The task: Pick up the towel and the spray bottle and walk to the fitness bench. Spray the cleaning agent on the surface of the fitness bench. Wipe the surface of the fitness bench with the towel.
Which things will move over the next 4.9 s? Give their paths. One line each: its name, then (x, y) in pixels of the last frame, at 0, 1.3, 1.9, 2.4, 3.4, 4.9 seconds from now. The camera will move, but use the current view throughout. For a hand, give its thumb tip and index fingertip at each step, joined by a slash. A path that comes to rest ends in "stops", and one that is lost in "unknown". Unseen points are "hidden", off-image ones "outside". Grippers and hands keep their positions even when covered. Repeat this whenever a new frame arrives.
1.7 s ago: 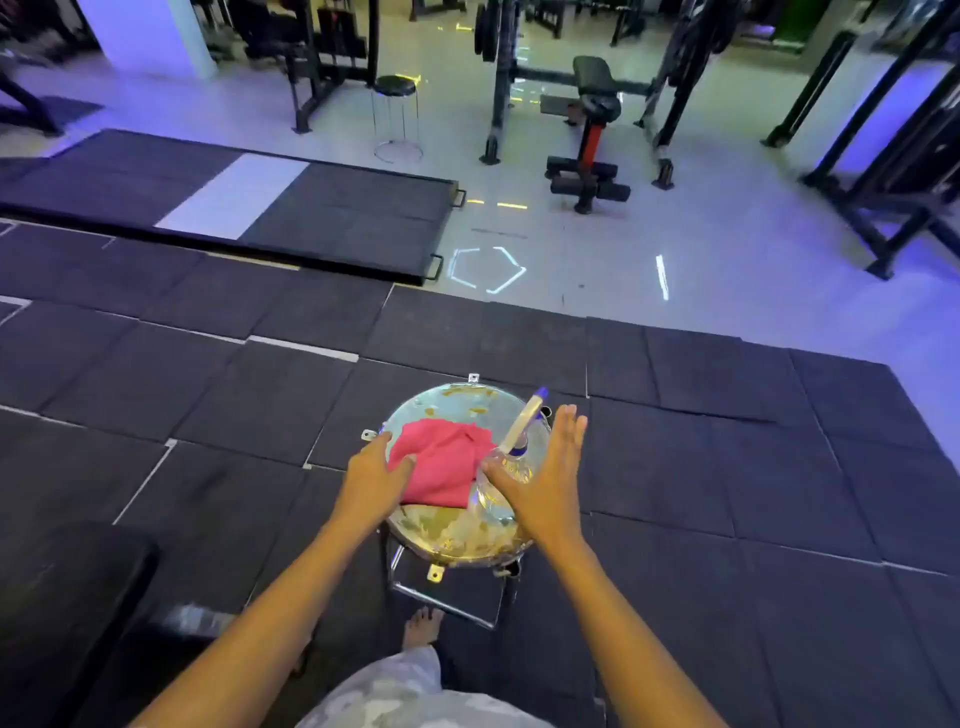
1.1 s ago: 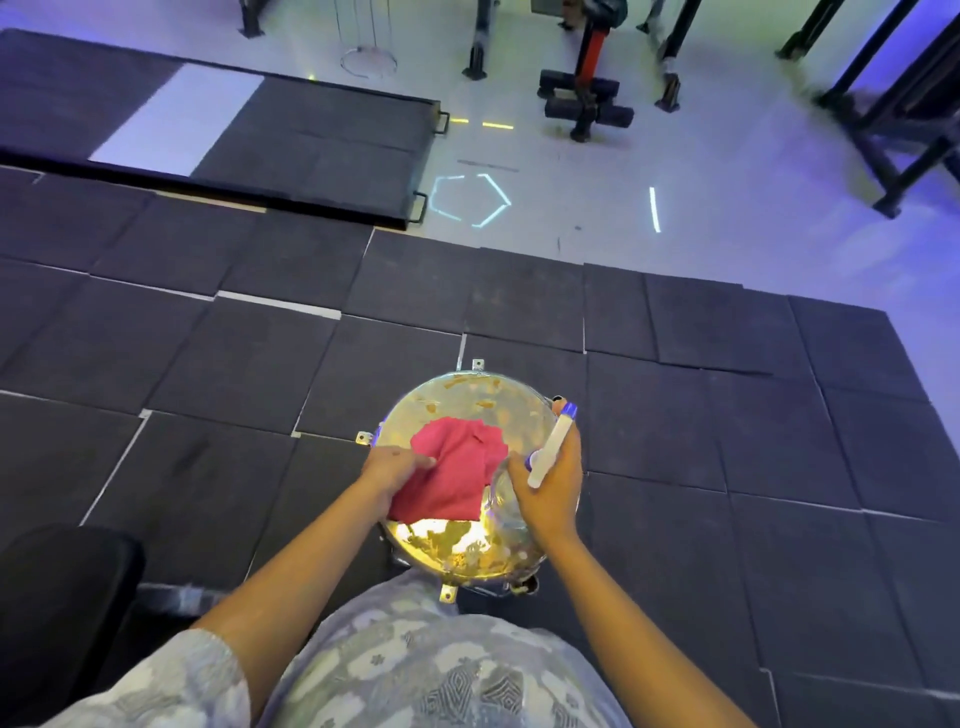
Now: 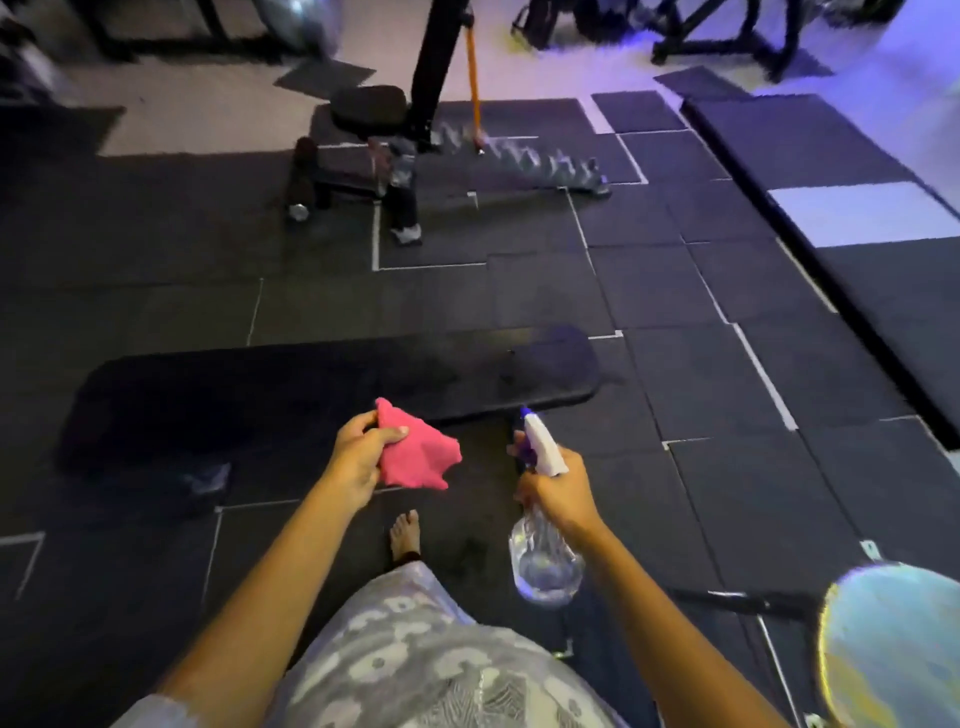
pink towel: (414, 449) (343, 382) (343, 382) (343, 382) (343, 382) (387, 330)
clear spray bottle with white and blue trigger head: (543, 518) (458, 425) (567, 412) (508, 466) (338, 320) (282, 353)
left hand: (405, 435)/(399, 417) (411, 382)/(405, 363) (509, 382)/(513, 364) (465, 401)/(466, 381) (329, 390)/(328, 381) (381, 352)/(374, 345)
right hand: (528, 491)/(514, 446) (431, 384)/(429, 388) (551, 366)/(552, 369) (486, 412)/(489, 409) (320, 304)/(314, 281) (403, 331)/(406, 325)

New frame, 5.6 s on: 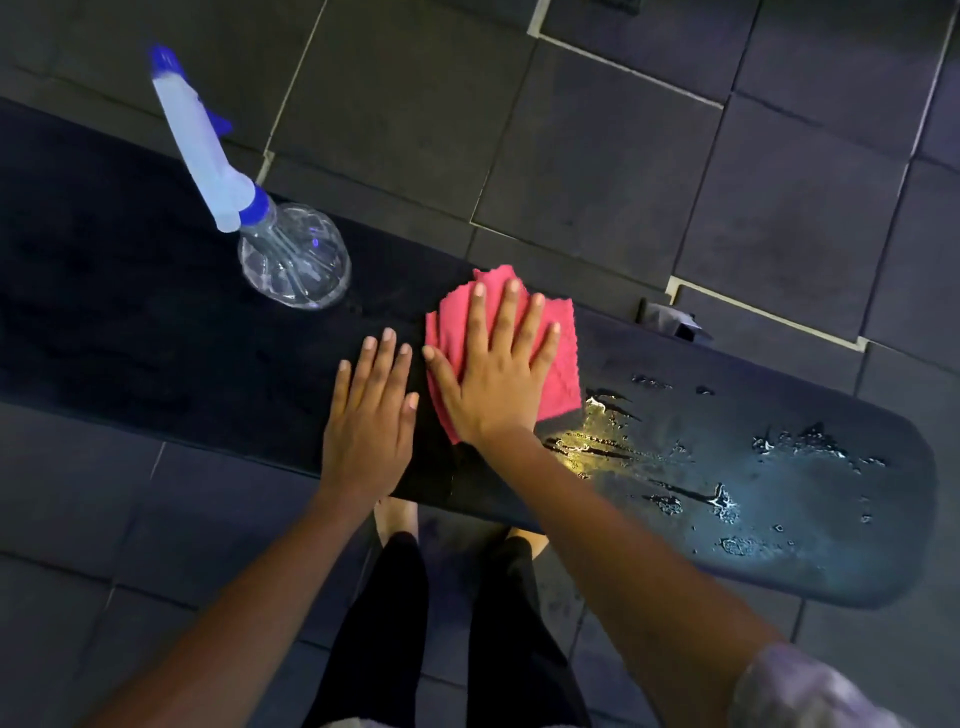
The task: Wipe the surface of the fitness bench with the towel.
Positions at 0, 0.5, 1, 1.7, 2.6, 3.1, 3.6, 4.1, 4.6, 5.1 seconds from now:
pink towel: (504, 354) (518, 352) (732, 428) (791, 457) (882, 467) (830, 553) (894, 530) (839, 511) outside (836, 507)
left hand: (410, 393)/(402, 348) (459, 394)/(448, 344) (570, 421)/(559, 370) (684, 460)/(682, 408) (703, 475)/(706, 422) stops
right hand: (432, 349)/(484, 293) (487, 373)/(482, 308) (744, 429)/(742, 375) (779, 461)/(808, 418) (873, 450)/(904, 413) (824, 533)/(879, 541) (893, 534)/(959, 517) (864, 517)/(911, 494) outside (857, 505)/(878, 503)

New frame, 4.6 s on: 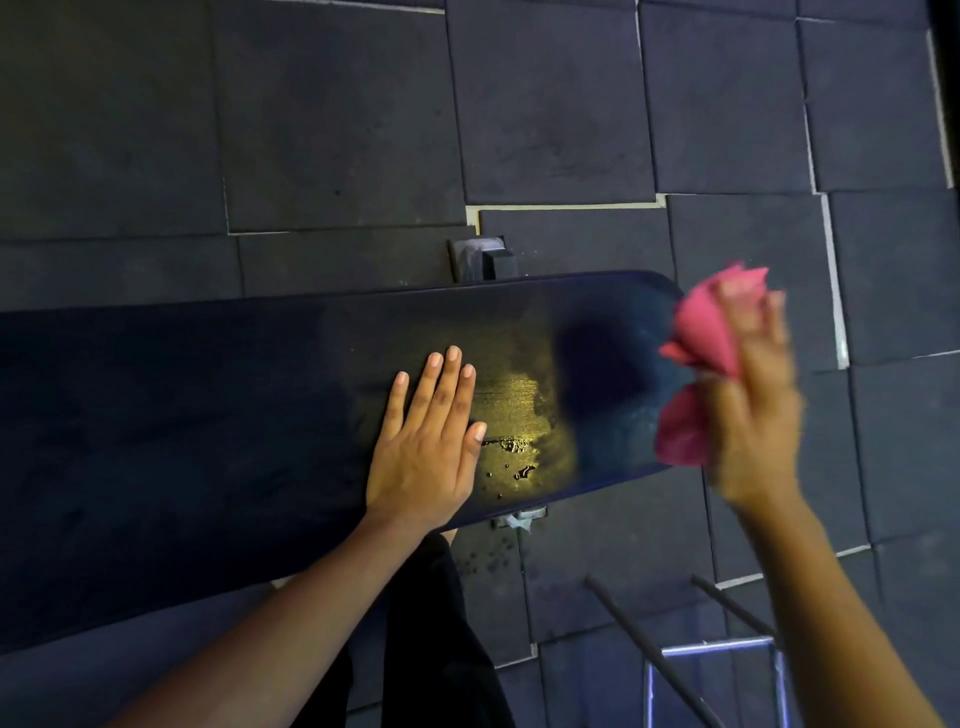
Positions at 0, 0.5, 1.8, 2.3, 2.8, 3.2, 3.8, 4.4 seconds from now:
pink towel: (705, 360) (617, 385) (444, 442) (545, 354) (352, 390) (347, 358) (326, 436) (345, 375)
left hand: (474, 421)/(461, 366) (473, 420)/(461, 367) (300, 442)/(291, 386) (277, 436)/(256, 380) (169, 443)/(155, 386) (172, 451)/(148, 391) stops
right hand: (702, 365)/(729, 287) (628, 376)/(649, 364) (407, 468)/(451, 396) (535, 338)/(551, 311) (360, 390)/(340, 364) (306, 384)/(310, 309) (370, 421)/(351, 426) (299, 411)/(323, 333)

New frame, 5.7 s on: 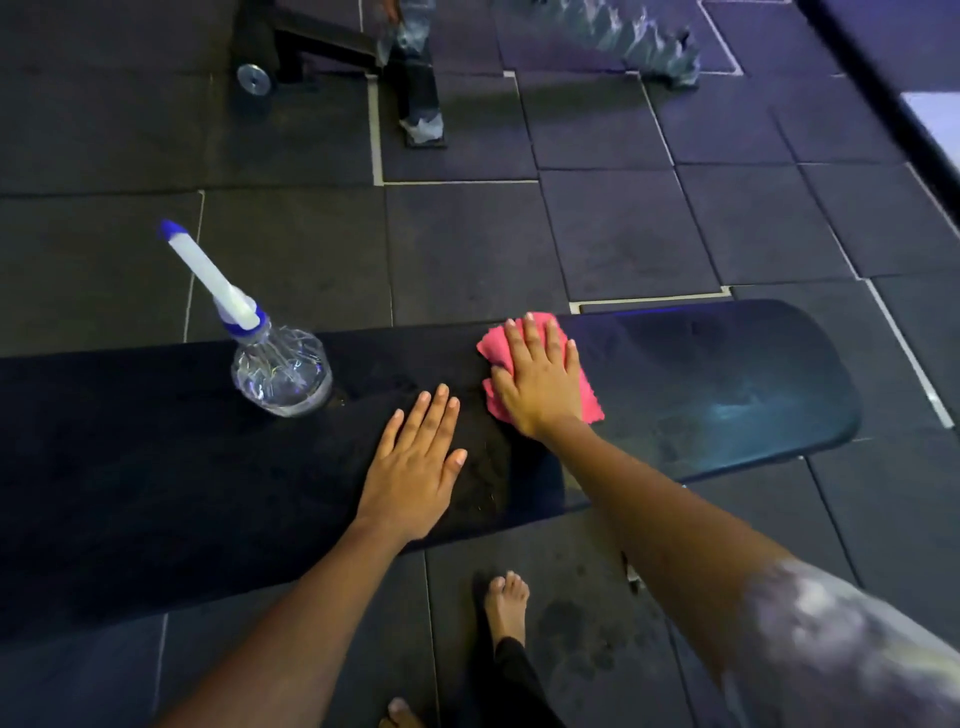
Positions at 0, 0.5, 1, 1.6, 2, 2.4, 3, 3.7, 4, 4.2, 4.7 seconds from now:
pink towel: (537, 369) (545, 395) (547, 422) (535, 481) (539, 376) (511, 478) (495, 384) (482, 364) (473, 418) (469, 449) (437, 398)
left hand: (459, 450)/(449, 397) (457, 448)/(448, 398) (453, 450)/(447, 403) (451, 450)/(445, 416) (415, 457)/(396, 411) (411, 454)/(397, 413) (406, 451)/(397, 413) (387, 447)/(369, 411) (384, 446)/(367, 412) (375, 452)/(367, 410) (355, 468)/(349, 421)
right hand: (502, 361)/(516, 317) (511, 407)/(517, 360) (564, 411)/(555, 374) (527, 498)/(518, 444) (517, 360)/(537, 321) (489, 500)/(483, 442) (465, 392)/(463, 341) (436, 356)/(450, 308) (439, 453)/(429, 396) (441, 471)/(424, 426) (409, 426)/(388, 372)

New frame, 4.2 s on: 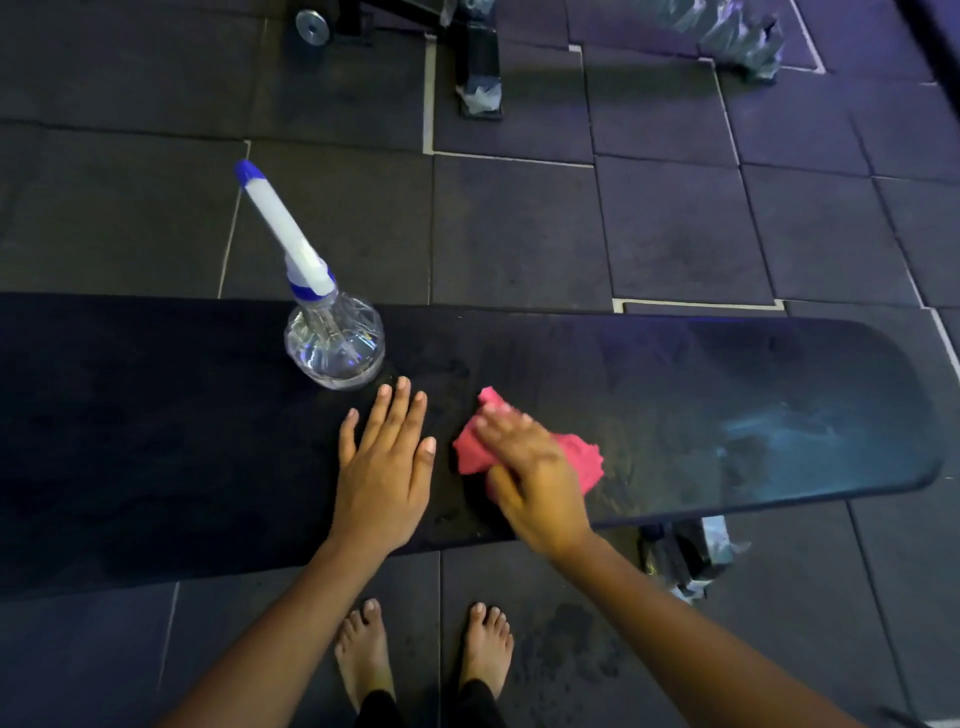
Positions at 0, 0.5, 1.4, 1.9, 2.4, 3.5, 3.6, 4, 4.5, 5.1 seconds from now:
pink towel: (525, 447) (492, 388) (473, 408) (561, 493) (729, 462) (480, 407) (477, 373) (464, 483) (445, 355) (470, 497)
left hand: (427, 438)/(418, 392) (403, 453)/(399, 401) (400, 450)/(400, 407) (452, 506)/(453, 449) (467, 509)/(465, 460) (397, 474)/(384, 427) (384, 470)/(369, 422) (380, 471)/(370, 419) (378, 471)/(370, 424) (372, 470)/(370, 422)
right hand: (494, 468)/(479, 416) (461, 415)/(445, 354) (454, 456)/(419, 395) (566, 535)/(517, 496) (747, 471)/(741, 413) (497, 418)/(488, 369) (482, 391)/(468, 341) (472, 526)/(424, 482) (440, 384)/(412, 333) (493, 492)/(447, 453)

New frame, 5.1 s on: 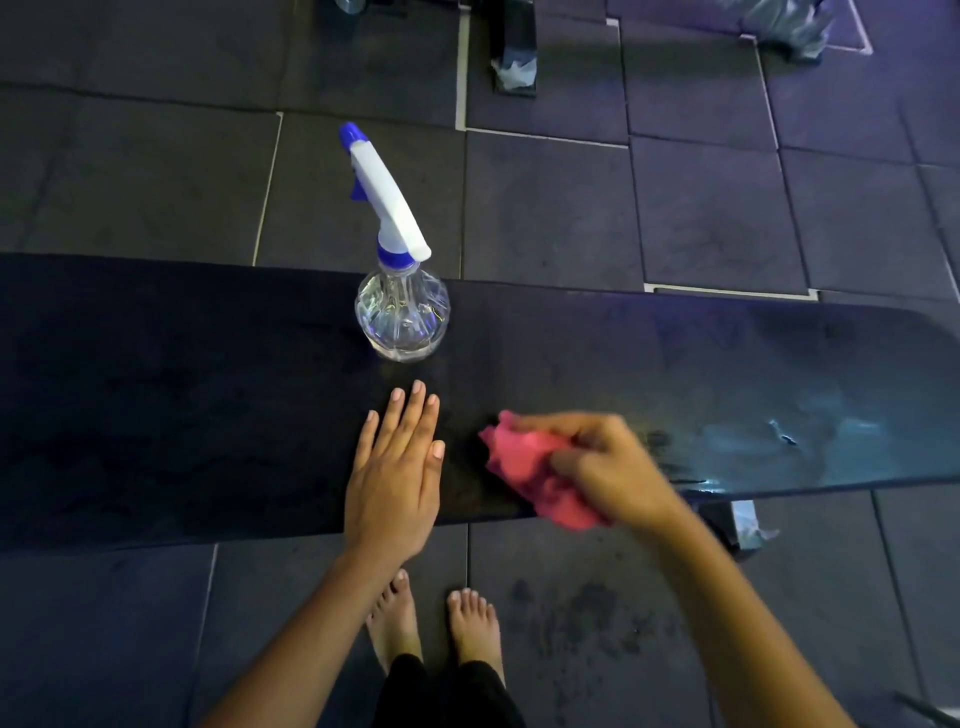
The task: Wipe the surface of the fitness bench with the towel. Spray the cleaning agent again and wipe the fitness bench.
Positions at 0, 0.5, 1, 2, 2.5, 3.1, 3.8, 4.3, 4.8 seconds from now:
pink towel: (540, 468) (536, 410) (531, 409) (528, 426) stops
clear spray bottle with white and blue trigger head: (398, 275) (398, 275) (398, 275) (419, 287) (287, 388) (296, 489) (515, 352) (621, 307) (659, 296)
left hand: (435, 441)/(429, 394) (433, 442)/(429, 396) (436, 443)/(429, 395) (308, 454)/(300, 405) (147, 410)/(144, 362) (118, 486)/(75, 435) (406, 427)/(396, 376) (428, 422)/(422, 373) (415, 423)/(414, 376)
right hand: (556, 466)/(510, 427) (482, 428)/(502, 359) (503, 415)/(527, 352) (394, 269)/(398, 196) (217, 364)/(213, 376) (216, 473)/(220, 471) (489, 342)/(497, 255) (624, 283)/(664, 221) (664, 264)/(712, 217)

